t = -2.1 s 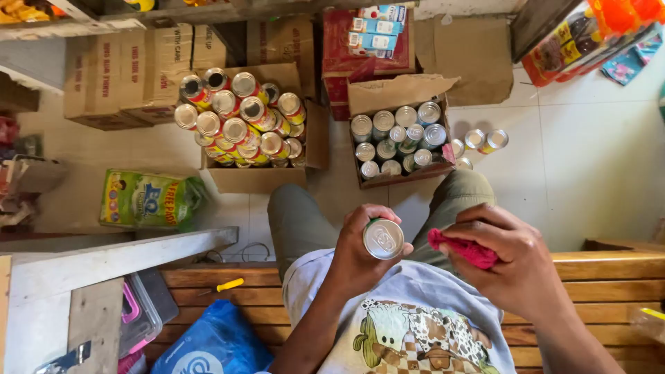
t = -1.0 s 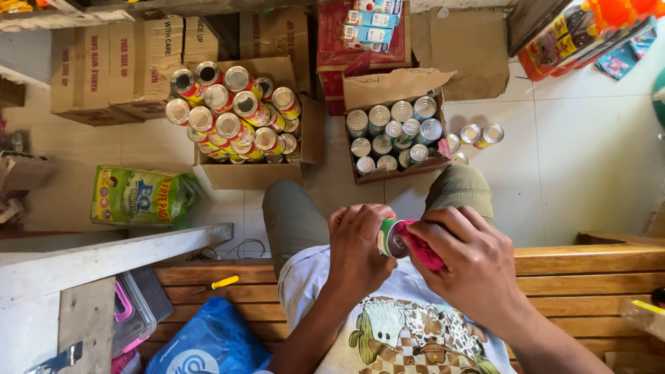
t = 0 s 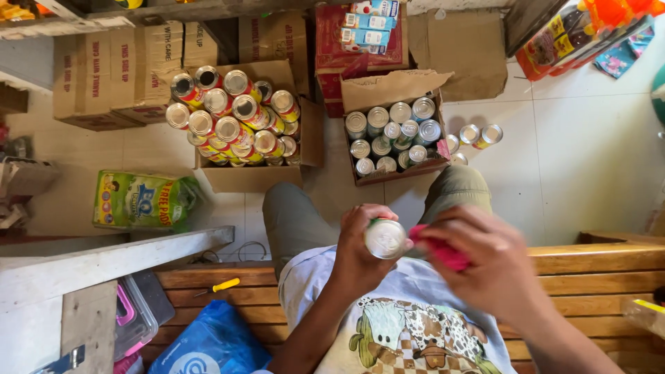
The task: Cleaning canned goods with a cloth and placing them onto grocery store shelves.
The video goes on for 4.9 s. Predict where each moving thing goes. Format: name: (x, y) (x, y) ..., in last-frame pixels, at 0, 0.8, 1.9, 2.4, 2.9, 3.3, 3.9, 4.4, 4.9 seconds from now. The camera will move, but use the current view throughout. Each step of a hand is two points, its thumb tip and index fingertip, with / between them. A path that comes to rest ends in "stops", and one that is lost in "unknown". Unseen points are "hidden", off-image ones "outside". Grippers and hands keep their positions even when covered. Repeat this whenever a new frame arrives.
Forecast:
green Del Monte juice can: (383, 237) (346, 217) (353, 222) (348, 225) (352, 221) (356, 222) (353, 214) (357, 219) (358, 215)
pink cloth: (441, 249) (414, 254) (394, 262) (401, 250) (391, 266) (394, 262) (394, 262) (408, 248) (406, 260)
left hand: (409, 247)/(392, 217) (311, 196)/(342, 197) (328, 202)/(353, 206) (321, 203)/(345, 207) (320, 203)/(348, 205) (323, 203)/(354, 206) (315, 198)/(345, 196) (319, 202)/(354, 203) (318, 200)/(352, 200)
right hand: (419, 246)/(418, 238) (400, 267)/(403, 227) (381, 263)/(377, 245) (393, 252)/(391, 232) (382, 270)/(375, 251) (381, 265)/(375, 244) (383, 259)/(381, 245) (389, 247)/(390, 227) (396, 255)/(392, 240)

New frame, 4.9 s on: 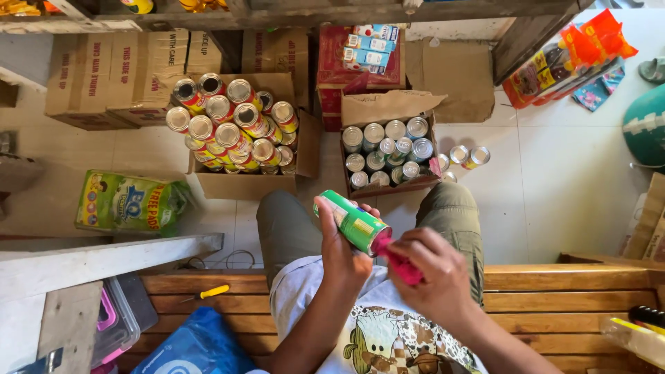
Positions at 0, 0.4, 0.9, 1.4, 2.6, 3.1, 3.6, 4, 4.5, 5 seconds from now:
pink cloth: (401, 265) (395, 268) (402, 253) (403, 266) (420, 251) (407, 263) (404, 257) (408, 253) (412, 250) (400, 270)
right hand: (391, 260)/(388, 245) (385, 272)/(381, 250) (384, 251)/(387, 232) (389, 259)/(386, 246) (403, 253)/(404, 236) (394, 256)/(391, 237) (391, 257)/(383, 236) (394, 254)/(385, 235) (402, 249)/(401, 230) (386, 275)/(382, 256)

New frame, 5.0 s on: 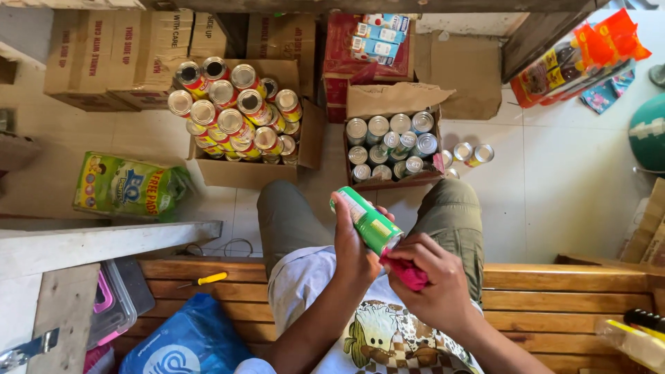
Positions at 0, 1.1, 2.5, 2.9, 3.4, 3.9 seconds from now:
green Del Monte juice can: (367, 220) (389, 252) (390, 239) (395, 239) (399, 241) (401, 243)
pink cloth: (405, 271) (417, 280) (401, 276) (414, 266) (420, 256) (432, 220)
left hand: (331, 200)/(365, 204) (371, 208)/(406, 220) (373, 213)/(396, 226) (384, 215)/(401, 230) (382, 213)/(404, 227) (378, 214)/(402, 225)
right hand: (391, 276)/(388, 255) (398, 272)/(397, 263) (386, 272)/(388, 255) (400, 261)/(397, 251) (423, 250)/(419, 248) (440, 217)/(434, 209)

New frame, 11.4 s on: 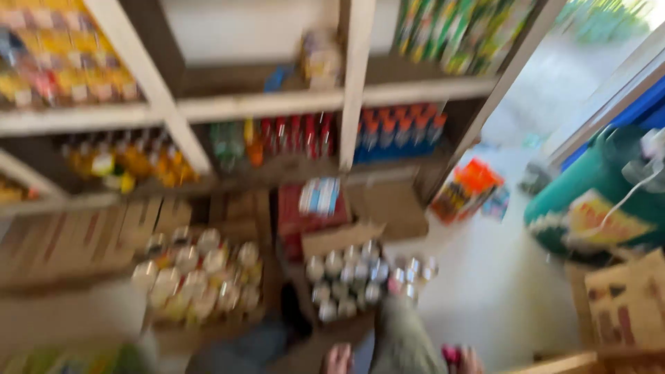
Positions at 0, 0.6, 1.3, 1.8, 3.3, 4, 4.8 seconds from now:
pink cloth: (452, 356) (458, 360) (464, 350) (459, 341) (370, 324) outside (379, 312)
green Del Monte juice can: hidden hidden (342, 298) (366, 329) (371, 360) (359, 341) (370, 354)
left hand: (349, 339)/(353, 344) (349, 343)/(341, 337) (346, 308)/(335, 292) (354, 337)/(351, 332) (346, 332)/(368, 339) (337, 325)/(361, 333) (344, 337)/(371, 333)
right hand: (446, 348)/(455, 349) (456, 365)/(464, 358) (463, 354)/(468, 345) (457, 347)/(461, 339) (363, 333)/(358, 316) outside/(357, 353) (371, 317)/(370, 298)

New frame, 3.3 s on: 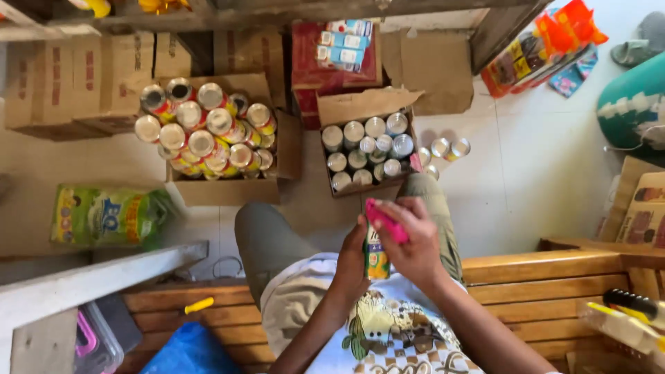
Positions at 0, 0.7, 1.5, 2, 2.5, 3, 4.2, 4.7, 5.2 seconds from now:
pink cloth: (386, 222) (377, 271) (398, 213) (396, 216) (399, 229) (397, 235) (390, 226) (366, 241) (375, 236)
green Del Monte juice can: (377, 249) (368, 232) (378, 247) (375, 250) (380, 254) (378, 248) (373, 257) (357, 249) (363, 249)
left hand: (356, 220)/(378, 230) (347, 214)/(372, 224) (354, 228)/(383, 228) (354, 222)/(374, 214) (366, 224)/(389, 230) (363, 222)/(378, 207) (363, 226)/(371, 223) (335, 223)/(354, 224) (356, 238)/(365, 232)
right hand: (375, 231)/(372, 212) (368, 270)/(366, 249) (388, 217)/(391, 197) (386, 221)/(390, 204) (388, 235)/(391, 218) (389, 239)/(390, 225) (380, 228)/(382, 214) (357, 246)/(359, 229) (367, 243)/(368, 225)

